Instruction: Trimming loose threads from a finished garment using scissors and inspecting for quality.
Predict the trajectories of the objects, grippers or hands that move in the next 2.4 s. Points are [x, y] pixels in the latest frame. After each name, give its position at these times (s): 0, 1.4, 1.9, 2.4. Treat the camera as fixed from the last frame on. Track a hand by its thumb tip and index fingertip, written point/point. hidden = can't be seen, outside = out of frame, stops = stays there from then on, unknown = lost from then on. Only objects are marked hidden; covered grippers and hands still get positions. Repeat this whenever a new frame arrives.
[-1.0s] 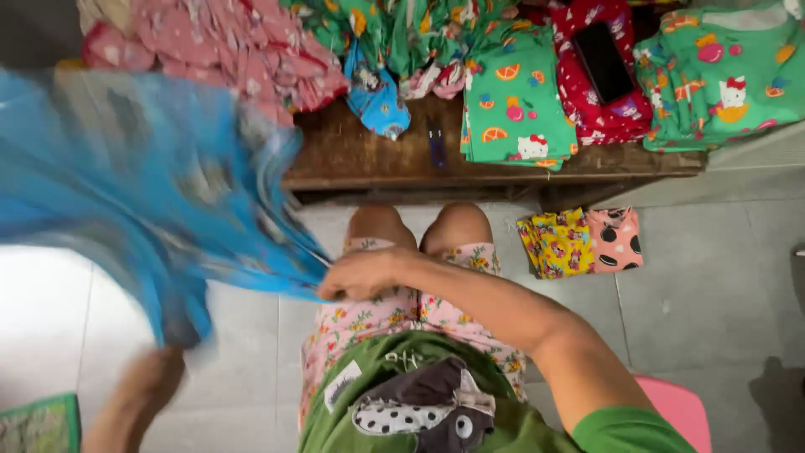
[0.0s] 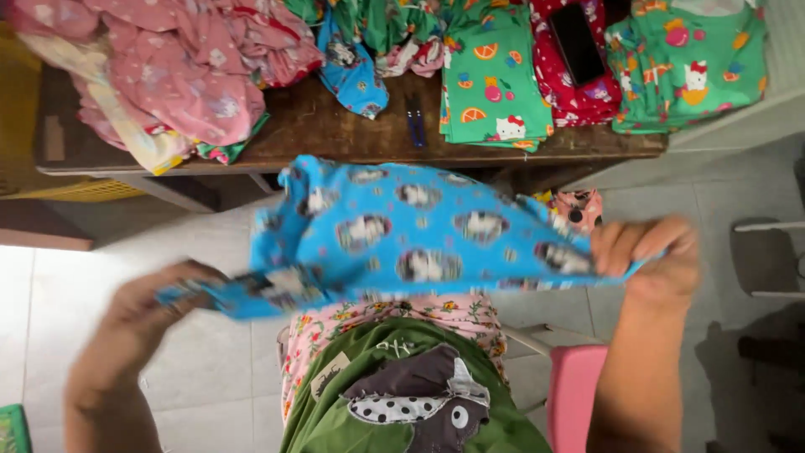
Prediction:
left hand: [195, 299]/[216, 286] [385, 231]/[373, 207] [381, 228]/[364, 200] [385, 226]/[368, 195]
right hand: [641, 285]/[639, 257] [409, 215]/[427, 190] [452, 194]/[471, 187] [443, 213]/[460, 186]

